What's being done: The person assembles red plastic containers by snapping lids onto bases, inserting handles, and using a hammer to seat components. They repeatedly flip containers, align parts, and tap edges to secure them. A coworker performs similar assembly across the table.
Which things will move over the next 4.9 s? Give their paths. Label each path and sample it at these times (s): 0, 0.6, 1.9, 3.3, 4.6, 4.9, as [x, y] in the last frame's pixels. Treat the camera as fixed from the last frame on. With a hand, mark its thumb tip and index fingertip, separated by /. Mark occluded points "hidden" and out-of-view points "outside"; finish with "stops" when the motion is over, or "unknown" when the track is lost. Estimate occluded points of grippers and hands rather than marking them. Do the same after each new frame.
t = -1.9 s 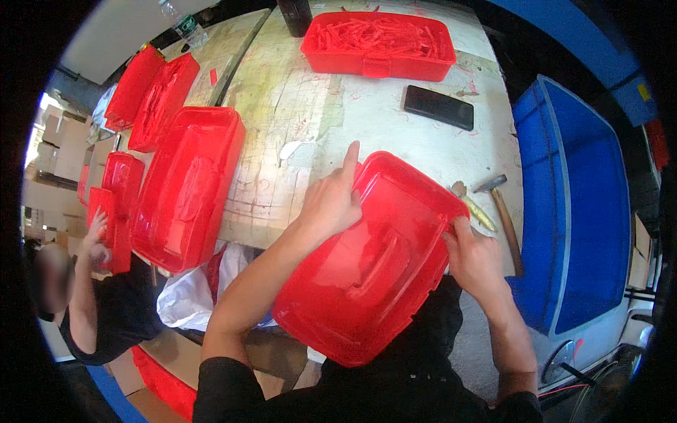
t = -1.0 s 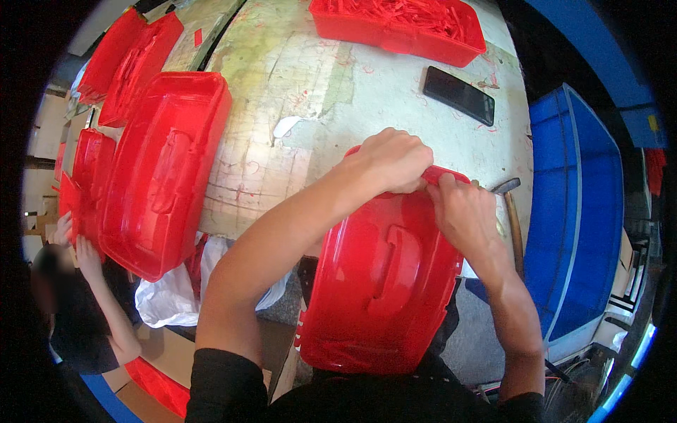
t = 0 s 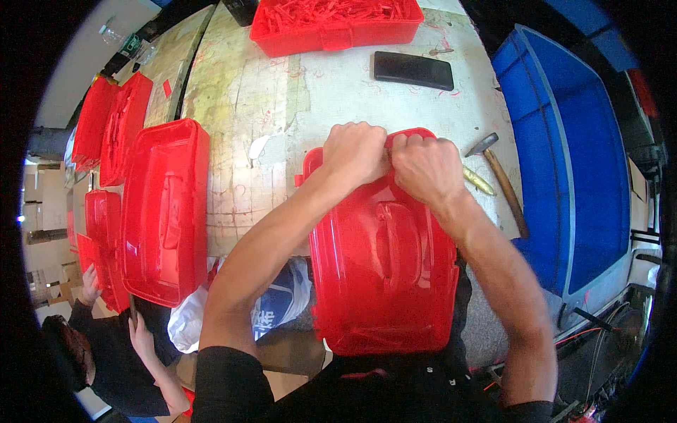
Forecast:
left hand: [381, 155]/[371, 149] [384, 146]/[377, 143] [376, 151]/[374, 143] [376, 158]/[377, 149] [386, 147]/[382, 137] [387, 153]/[384, 145]
right hand: [403, 152]/[407, 155] [405, 147]/[406, 150] [395, 150]/[387, 160] [399, 155]/[397, 158] [413, 163]/[416, 161] [416, 155]/[418, 157]

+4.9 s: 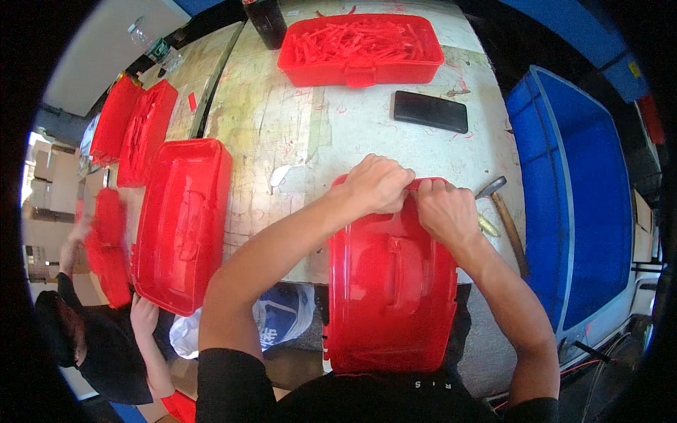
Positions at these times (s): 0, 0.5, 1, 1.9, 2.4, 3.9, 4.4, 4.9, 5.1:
red plastic toolbox lid: [391, 278] [392, 277] [392, 278] [367, 271] [328, 307] [367, 186] [374, 208] stops
small red plastic strip: hidden hidden hidden hidden [426, 293] hidden [393, 310] [392, 303] hidden
left hand: [400, 192]/[398, 184] [403, 191]/[401, 185] [400, 189]/[400, 181] [256, 304]/[247, 284] [207, 355]/[151, 281] [405, 282]/[418, 285] [398, 289]/[398, 300] [386, 288]/[406, 295] [389, 289]/[399, 301]
right hand: [428, 195]/[430, 198] [424, 190]/[431, 196] [420, 190]/[429, 197] [438, 204]/[448, 202] [431, 278]/[428, 277] [407, 299]/[408, 305] [456, 259]/[460, 244] [458, 264]/[463, 253] [457, 265]/[462, 254]

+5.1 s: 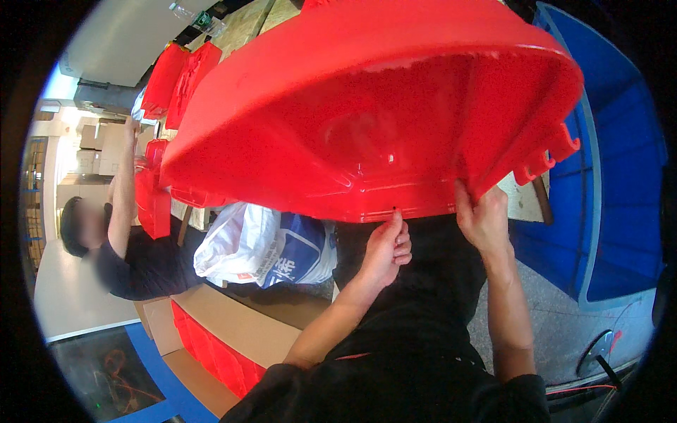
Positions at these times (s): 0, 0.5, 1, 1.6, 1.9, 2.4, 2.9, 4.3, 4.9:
red plastic toolbox lid: [376, 122] [385, 130] [386, 121] [380, 116] [380, 117] [404, 119] [408, 110] [435, 104] [426, 126]
wooden-handled hammer: [542, 196] hidden hidden hidden hidden hidden hidden [413, 216] [410, 210]
left hand: [393, 212]/[403, 228] [388, 210]/[392, 228] [392, 209]/[392, 231] [391, 210]/[395, 220] [390, 208]/[391, 216] [396, 207]/[395, 209] [397, 204]/[395, 209] [403, 215]/[400, 215] [405, 213]/[400, 213]
right hand: [460, 185]/[463, 169] [458, 185]/[461, 171] [467, 182]/[468, 176] [459, 195]/[462, 182] [457, 215]/[456, 176] [493, 165]/[496, 142] [519, 168]/[530, 155] [435, 247]/[433, 214] [436, 244]/[432, 210]

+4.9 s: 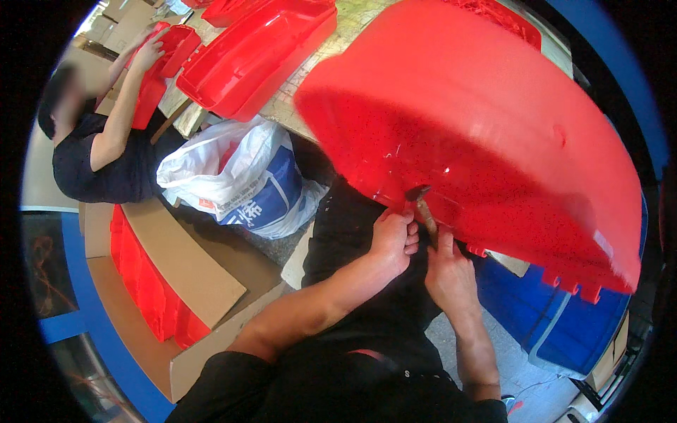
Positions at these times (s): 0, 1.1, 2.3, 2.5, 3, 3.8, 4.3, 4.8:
red plastic toolbox lid: [471, 148] [462, 129] [431, 156] [442, 147] [445, 143] [436, 121] [455, 126] [469, 133]
wooden-handled hammer: [425, 214] [433, 232] [416, 210] [413, 206] [415, 205] [517, 289] [414, 200] [408, 204]
left hand: [411, 213]/[407, 211] [400, 201]/[396, 202] [399, 202]/[398, 205] [400, 204]/[398, 207] [399, 203]/[397, 206] [393, 194]/[389, 201] [397, 195]/[394, 201] [399, 201]/[394, 204]
right hand: [433, 255]/[446, 223] [434, 263]/[448, 241] [425, 251]/[429, 220] [422, 247]/[431, 214] [426, 246]/[432, 213] [489, 296]/[494, 279] [423, 246]/[430, 211] [423, 240]/[424, 205]

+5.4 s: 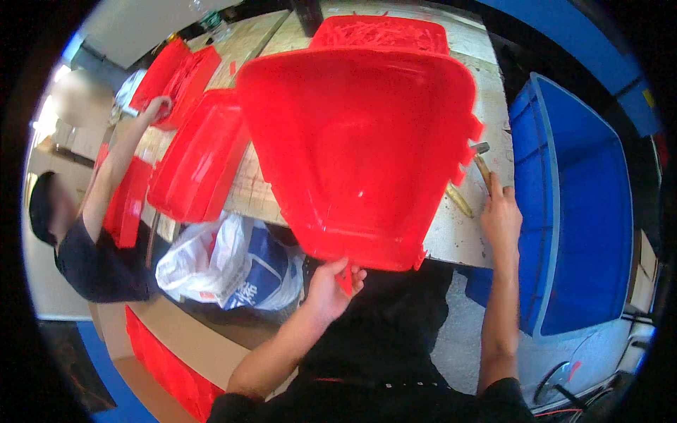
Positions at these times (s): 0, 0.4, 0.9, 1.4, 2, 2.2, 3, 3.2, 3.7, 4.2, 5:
red plastic toolbox lid: [360, 164] [354, 181] [361, 189] [370, 211] [359, 215] [354, 215] [339, 221] [336, 225] [335, 233] [338, 231] [348, 213]
small red plastic strip: [345, 280] [362, 262] [387, 236] [414, 206] stops
wooden-handled hammer: [484, 172] [485, 188] stops
yellow-handled trimming knife: [458, 200] [429, 175] [425, 210] [418, 249] [407, 233] [414, 236] [443, 247] [450, 250] [456, 220] hidden hidden
left hand: [344, 257]/[352, 258] [348, 270]/[378, 287] [454, 181]/[435, 182] [391, 173]/[408, 155] [402, 190]/[399, 182] [413, 191]/[398, 184] [417, 185]/[404, 182] [419, 183]/[407, 180] [423, 177]/[422, 175] [428, 174]/[420, 173] [261, 177]/[247, 170]
right hand: [492, 200]/[495, 177] [440, 190]/[440, 174] [452, 285]/[444, 282] [431, 254]/[423, 256] [422, 224]/[416, 233] [425, 219]/[418, 231] [421, 296]/[419, 305] [444, 252]/[443, 258] [449, 219]/[452, 227] [442, 292]/[445, 289] [448, 273]/[443, 265]

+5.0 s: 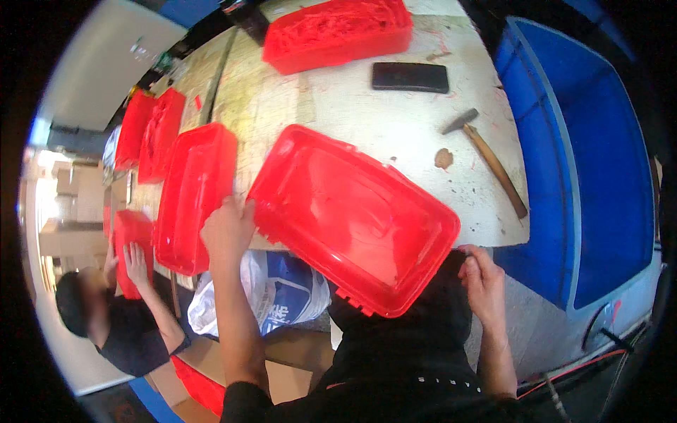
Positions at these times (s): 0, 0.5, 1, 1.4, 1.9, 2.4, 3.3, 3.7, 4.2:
red plastic toolbox lid: [352, 220] [359, 216] [360, 218] [356, 209] [356, 205] [356, 206] [358, 309] [360, 309] [364, 307]
yellow-handled trimming knife: hidden hidden hidden [469, 222] [467, 247] [470, 237] [468, 268] [472, 283] [470, 271]
left hand: [254, 211]/[239, 206] [417, 175]/[399, 158] [418, 166]/[397, 154] [421, 163]/[401, 153] [429, 155]/[411, 148] [426, 155]/[407, 150] [384, 235]/[386, 227] stops
right hand: [468, 262]/[462, 254] [453, 239]/[444, 249] [423, 309]/[421, 308] [473, 230]/[479, 235] [469, 254]/[473, 263] [472, 245]/[476, 252] [470, 269]/[476, 275] [473, 288]/[480, 292] [457, 280]/[471, 265]

